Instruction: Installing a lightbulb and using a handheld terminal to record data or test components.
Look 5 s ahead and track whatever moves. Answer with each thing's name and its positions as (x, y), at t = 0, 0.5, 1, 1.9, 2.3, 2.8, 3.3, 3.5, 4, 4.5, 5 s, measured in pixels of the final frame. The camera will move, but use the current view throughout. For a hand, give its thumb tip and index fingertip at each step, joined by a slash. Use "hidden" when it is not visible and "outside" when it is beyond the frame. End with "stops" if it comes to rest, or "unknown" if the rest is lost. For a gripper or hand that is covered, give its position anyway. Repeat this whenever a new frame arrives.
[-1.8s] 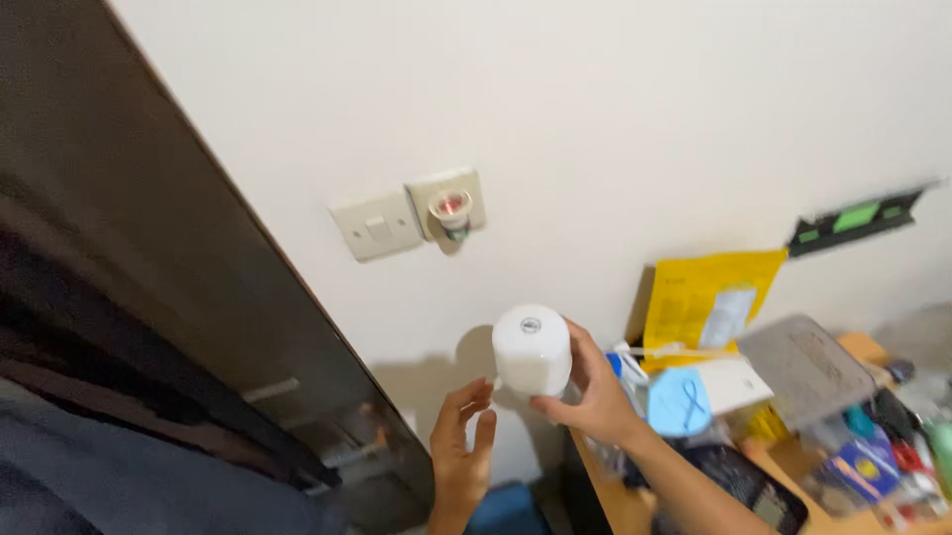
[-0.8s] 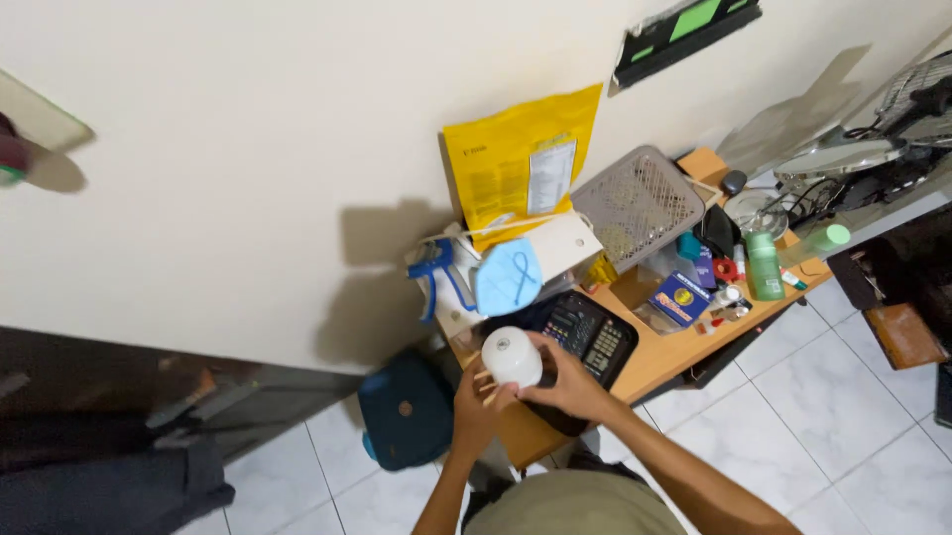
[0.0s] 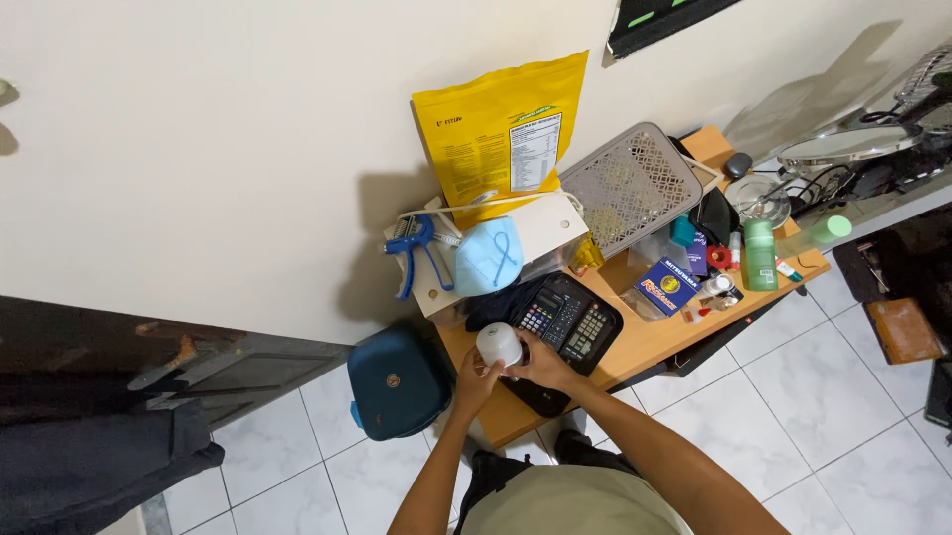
white cylindrical light bulb: (498, 345) (499, 354) (501, 355) (518, 359) stops
left hand: (502, 361)/(486, 342) (503, 369)/(486, 344) (495, 370)/(472, 351) (495, 362)/(488, 345) (501, 358)/(500, 339) (573, 337)/(571, 319) (660, 329)/(626, 277) (662, 324)/(625, 274) (651, 324)/(619, 280) (651, 323)/(618, 289) (649, 325)/(622, 276)
right hand: (503, 373)/(508, 329) (500, 380)/(512, 330) (501, 382)/(513, 329) (517, 374)/(531, 329) (533, 362)/(546, 321) (615, 322)/(622, 305) (651, 306)/(664, 271) (646, 311)/(659, 270) (642, 306)/(653, 267) (686, 280)/(683, 265) (657, 312)/(653, 287)

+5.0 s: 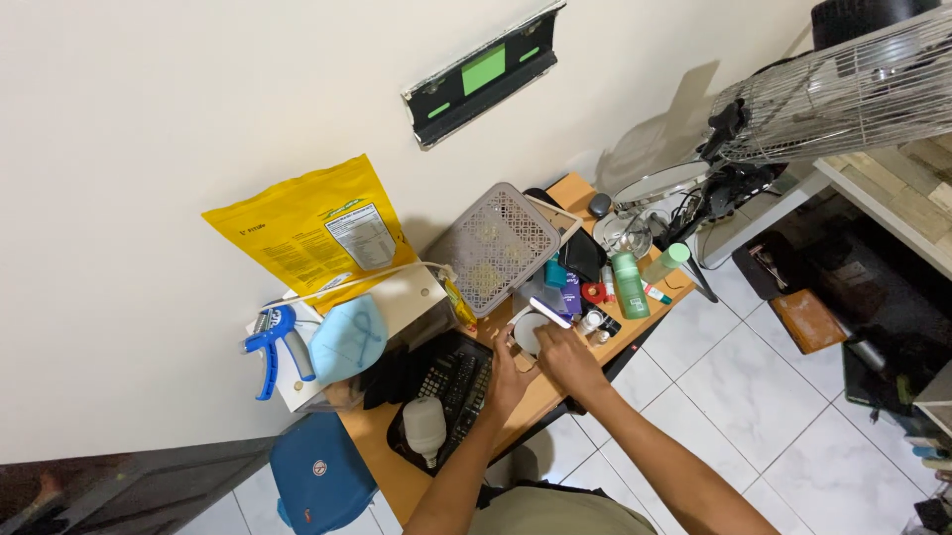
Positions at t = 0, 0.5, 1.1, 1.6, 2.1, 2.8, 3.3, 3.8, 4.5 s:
white round-topped light bulb: (528, 333) (526, 340) (526, 338) (542, 338) (502, 350) (512, 325) (514, 333) (506, 343) (442, 371)
small clear plastic bulb base cap: hidden hidden hidden (494, 364) (476, 397) (465, 403) hidden hidden hidden
left hand: (545, 366)/(511, 323) (542, 368)/(509, 330) (539, 359)/(506, 328) (517, 388)/(485, 348) (476, 401)/(475, 385) (477, 402)/(467, 386) (474, 402)/(471, 390) (479, 415)/(466, 390) (400, 427)/(391, 411)
right hand: (545, 353)/(537, 330) (542, 341)/(537, 320) (524, 362)/(537, 317) (574, 334)/(563, 315) (498, 353)/(512, 304) (515, 314)/(520, 288) (515, 326)/(521, 297) (503, 335)/(511, 304) (444, 374)/(441, 317)

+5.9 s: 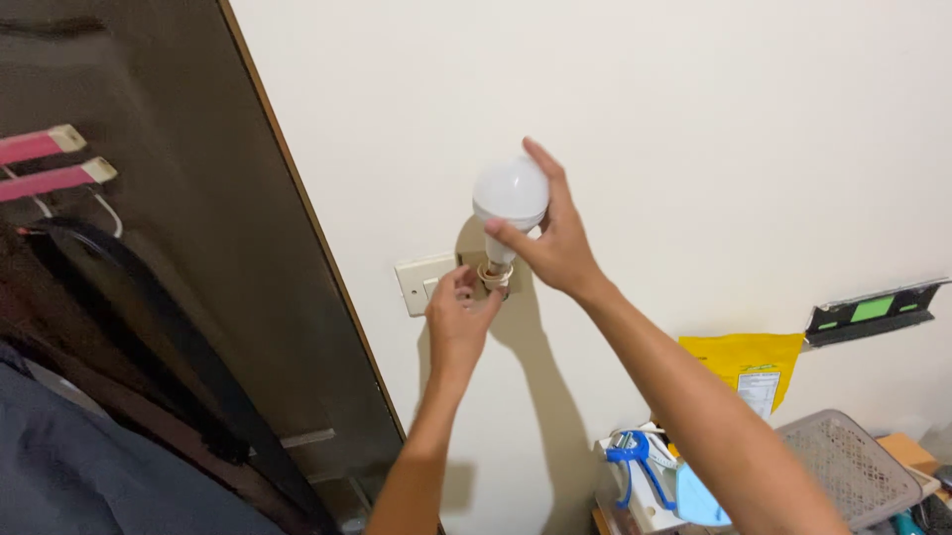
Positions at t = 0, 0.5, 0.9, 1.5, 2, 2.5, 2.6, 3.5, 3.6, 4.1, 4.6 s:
white round-topped light bulb: (509, 208) (487, 231) (480, 231) (485, 234) (487, 229) (482, 224) (487, 223) (483, 218) stops
left hand: (499, 289)/(471, 266) (505, 290)/(475, 278) (508, 286)/(484, 282) (508, 286)/(486, 284) (509, 282)/(484, 281) (507, 278)/(487, 276) (508, 278)/(487, 274) stops
right hand: (490, 224)/(533, 143) (499, 235)/(500, 178) (485, 245)/(491, 187) (485, 247)/(494, 185) (498, 236)/(497, 184) (480, 250)/(505, 176) (488, 249)/(508, 181) (482, 261)/(510, 182) (478, 261)/(508, 188) (480, 264)/(507, 192) (477, 261)/(511, 181)

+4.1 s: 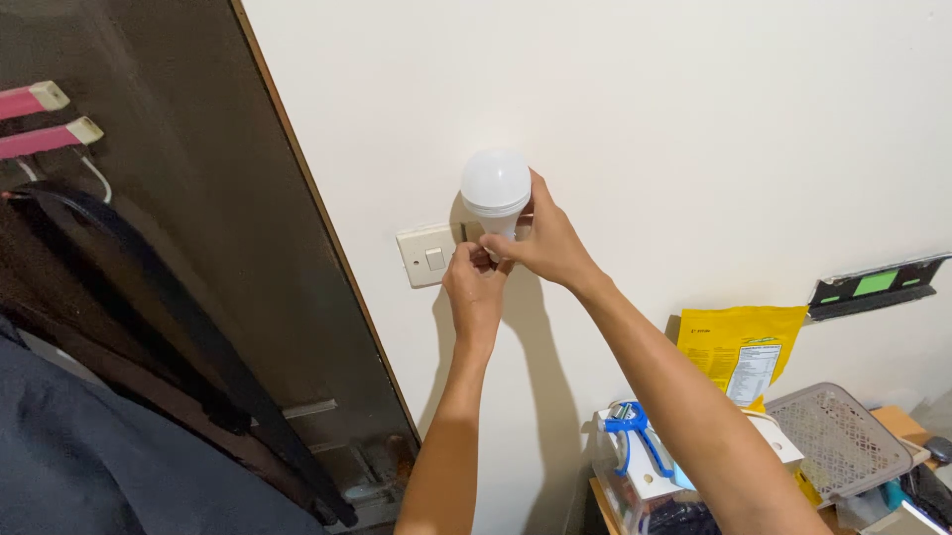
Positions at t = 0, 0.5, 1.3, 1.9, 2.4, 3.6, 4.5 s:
white cylindrical light bulb: hidden hidden hidden hidden hidden (699, 521) (667, 518)
left hand: (511, 251)/(492, 254) (511, 254)/(488, 248) (509, 253)/(484, 247) (497, 267)/(472, 247) (515, 439)/(523, 412) (708, 531)/(704, 523) (679, 512)/(644, 495)
right hand: (486, 242)/(515, 167) (484, 239)/(519, 155) (482, 239)/(521, 155) (531, 266)/(552, 219) (603, 413)/(598, 379) outside/(728, 523) outside/(730, 512)

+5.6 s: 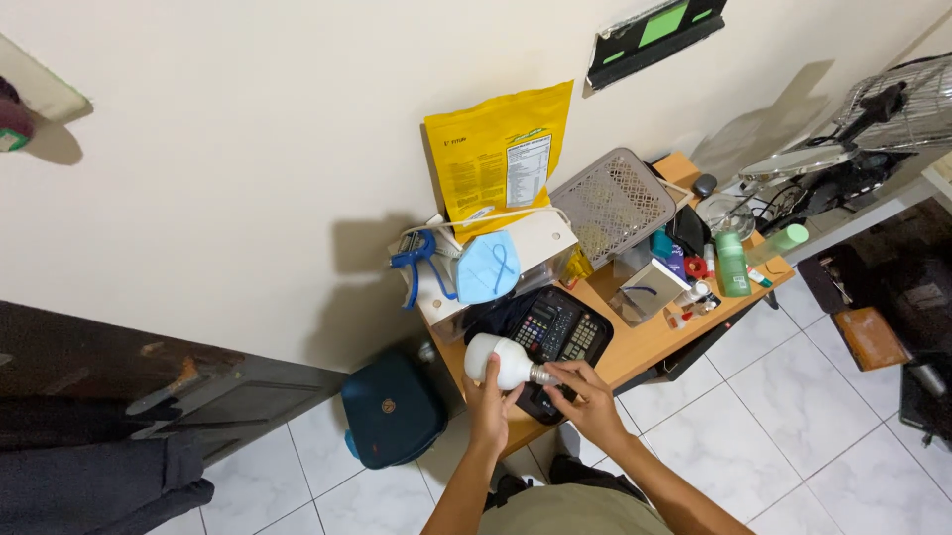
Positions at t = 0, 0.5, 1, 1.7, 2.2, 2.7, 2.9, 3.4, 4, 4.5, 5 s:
white cylindrical light bulb: (500, 363) (506, 358) (617, 340) (672, 299) (660, 293) (662, 296) (662, 293) (659, 290) (654, 291) (645, 295) (634, 299)
left hand: (492, 361)/(482, 358) (506, 366)/(478, 345) (626, 364)/(590, 313) (627, 314)/(616, 303) (621, 295)/(618, 290) (624, 309)/(617, 298) (625, 309)/(619, 298) (620, 305)/(615, 299) (623, 300)/(619, 292) (618, 301)/(616, 287) (613, 301)/(611, 285)
right hand: (547, 394)/(545, 367) (553, 394)/(563, 357) (602, 374)/(635, 309) (654, 322)/(687, 273) (650, 321)/(676, 270) (646, 321)/(685, 275) (646, 317)/(688, 273) (646, 318)/(679, 267) (650, 313)/(668, 271) (647, 318)/(651, 296) (642, 319)/(635, 278)

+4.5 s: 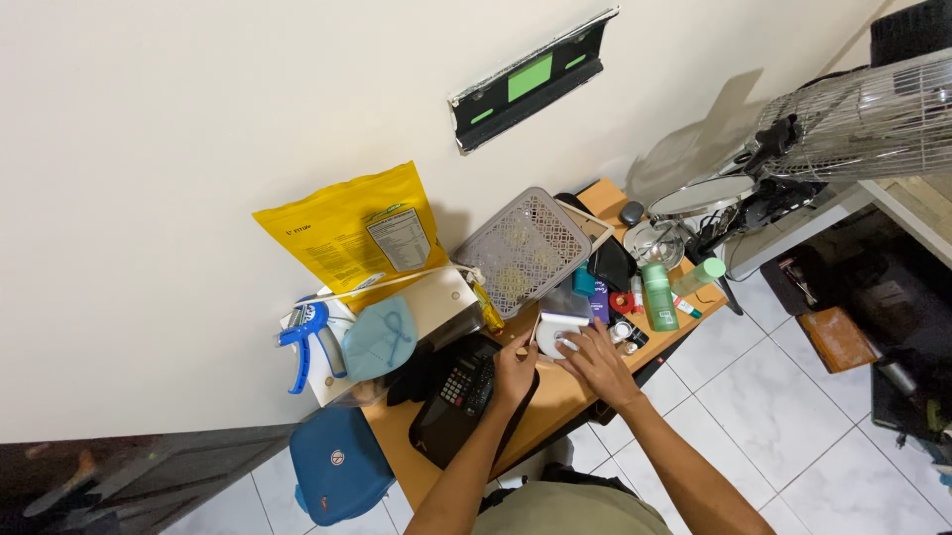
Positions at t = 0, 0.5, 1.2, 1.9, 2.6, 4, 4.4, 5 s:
left hand: (535, 344)/(535, 329) (530, 345)/(529, 327) (525, 343)/(527, 328) (541, 355)/(539, 329) (555, 363)/(525, 323) (445, 403)/(442, 382) (433, 423)/(431, 405) (455, 407)/(450, 382)
right hand: (559, 363)/(559, 342) (557, 362)/(547, 322) (561, 365)/(557, 354) (561, 360)/(559, 334) (555, 366)/(547, 349) (513, 380)/(513, 355) (483, 397)/(484, 380) (480, 373)/(469, 353)

